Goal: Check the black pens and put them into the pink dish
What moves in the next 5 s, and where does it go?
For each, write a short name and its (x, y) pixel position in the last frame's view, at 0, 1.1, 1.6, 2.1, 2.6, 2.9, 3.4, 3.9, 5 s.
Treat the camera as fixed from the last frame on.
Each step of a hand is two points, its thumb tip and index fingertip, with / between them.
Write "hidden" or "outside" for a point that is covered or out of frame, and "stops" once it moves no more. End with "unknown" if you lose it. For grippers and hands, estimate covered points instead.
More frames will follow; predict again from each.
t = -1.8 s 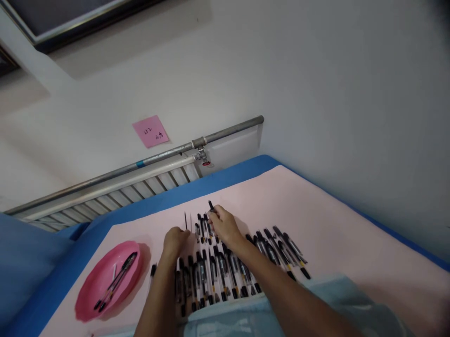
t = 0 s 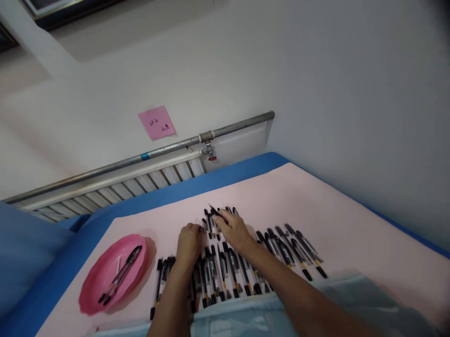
black gel pen: (220, 217) (210, 231) stops
left hand: (201, 232)/(205, 230) (192, 219)/(189, 213) (195, 217)/(190, 214) (201, 217)/(197, 215) (202, 217)/(196, 216) (198, 216)/(195, 213) (199, 217)/(200, 217) (201, 217)/(202, 220) (202, 220)/(203, 222)
right hand: (215, 216)/(219, 225) (206, 232)/(208, 238) (206, 231)/(208, 239) (205, 228)/(207, 237) (206, 230)/(209, 238) (202, 227)/(204, 235) (203, 229)/(203, 237) stops

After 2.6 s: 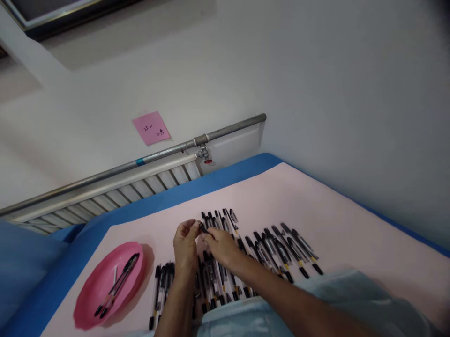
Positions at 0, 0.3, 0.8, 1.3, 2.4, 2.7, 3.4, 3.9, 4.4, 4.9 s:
black gel pen: (208, 234) (205, 231) (207, 232) (206, 233) (206, 235) (206, 234) (206, 235) (206, 235) (219, 216) (219, 216)
clear and black pen cap: hidden hidden hidden hidden hidden hidden hidden hidden (202, 229) (192, 232)
left hand: (198, 221)/(193, 220) (195, 220)/(192, 217) (196, 221)/(197, 221) (198, 221)/(199, 223) (199, 224)/(200, 225) (196, 222)/(197, 228) (197, 221)/(201, 224) (197, 223)/(198, 229) (198, 227)/(199, 221) (195, 231)/(193, 226)
right hand: (203, 234)/(206, 242) (200, 231)/(201, 238) (201, 233)/(201, 241) (200, 234)/(200, 242) (201, 234)/(199, 243) (199, 235)/(199, 244) (200, 235)/(198, 242) (200, 236)/(198, 244) (213, 215)/(212, 222) (215, 215)/(214, 222)

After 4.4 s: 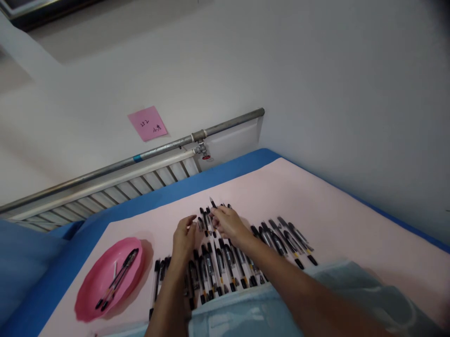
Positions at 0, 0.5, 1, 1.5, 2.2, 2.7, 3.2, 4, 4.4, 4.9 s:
black gel pen: (217, 210) (217, 210) (203, 228) (205, 228) (206, 230) (130, 234) (121, 268) (121, 276) stops
clear and black pen cap: (200, 224) (190, 227) (183, 215) (190, 215) (200, 222) hidden hidden hidden hidden hidden
black gel pen: hidden hidden hidden hidden hidden (197, 228) (197, 228) (195, 213) (258, 209) (252, 210)
left hand: (196, 222)/(197, 216) (193, 226)/(191, 221) (186, 217)/(185, 212) (195, 218)/(194, 217) (208, 227)/(203, 232) (136, 231)/(136, 226) (130, 257)/(128, 261) (199, 222)/(197, 226) (221, 221)/(220, 222) (203, 227)/(202, 229)
right hand: (211, 210)/(210, 216) (212, 210)/(212, 217) (201, 231)/(199, 238) (201, 229)/(201, 232) (207, 234)/(204, 233) (202, 232)/(201, 218) (228, 227)/(223, 222) (239, 223)/(233, 222) (250, 206)/(247, 212) (246, 208)/(246, 216)

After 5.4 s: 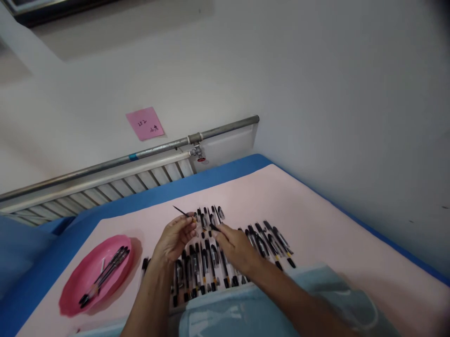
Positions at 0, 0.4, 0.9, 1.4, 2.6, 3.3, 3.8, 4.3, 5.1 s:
thin black pen refill: (185, 214) (188, 219) (188, 219) (205, 220) hidden hidden hidden hidden hidden
left hand: (191, 218)/(192, 215) (196, 224)/(195, 219) (199, 225)/(199, 222) (191, 230)/(194, 226) (201, 223)/(201, 220) (207, 224)/(209, 223) (205, 222)/(209, 222) (206, 225)/(207, 227) (207, 226)/(207, 230)
right hand: (216, 230)/(217, 241) (212, 236)/(209, 241) (212, 237)/(209, 242) (212, 232)/(213, 240) (210, 235)/(209, 241) (211, 236)/(211, 247) (210, 236)/(205, 240) stops

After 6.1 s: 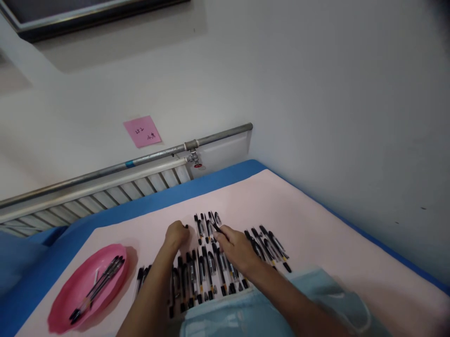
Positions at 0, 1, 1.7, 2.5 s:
black gel pen: (222, 233) (197, 253) (193, 257) (190, 256)
clear and black pen cap: (186, 227) (186, 244) (180, 247) (180, 244)
left hand: (189, 229)/(189, 228) (190, 245)/(189, 244) (186, 244)/(185, 244) (185, 245)/(184, 248)
right hand: (216, 232)/(219, 243) (198, 258)/(198, 262) (202, 260)/(201, 263) (198, 260)/(201, 269)

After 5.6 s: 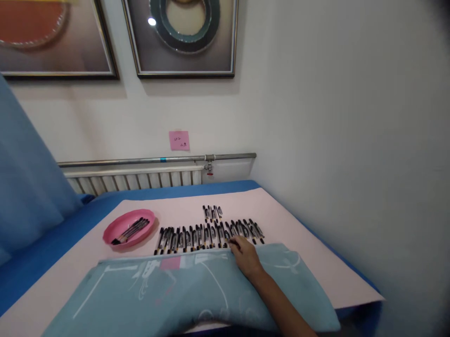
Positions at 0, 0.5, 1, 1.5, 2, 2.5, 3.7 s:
black gel pen: hidden hidden hidden hidden (217, 202) (224, 196) (209, 203)
thin black pen refill: hidden hidden hidden hidden (206, 212) (206, 206) (195, 193)
right hand: (232, 242)/(229, 244) (234, 244)/(230, 245) (233, 244)/(229, 245) (219, 196)/(217, 195) (219, 198)/(218, 198) (220, 195)/(219, 198) (207, 204)/(208, 209)

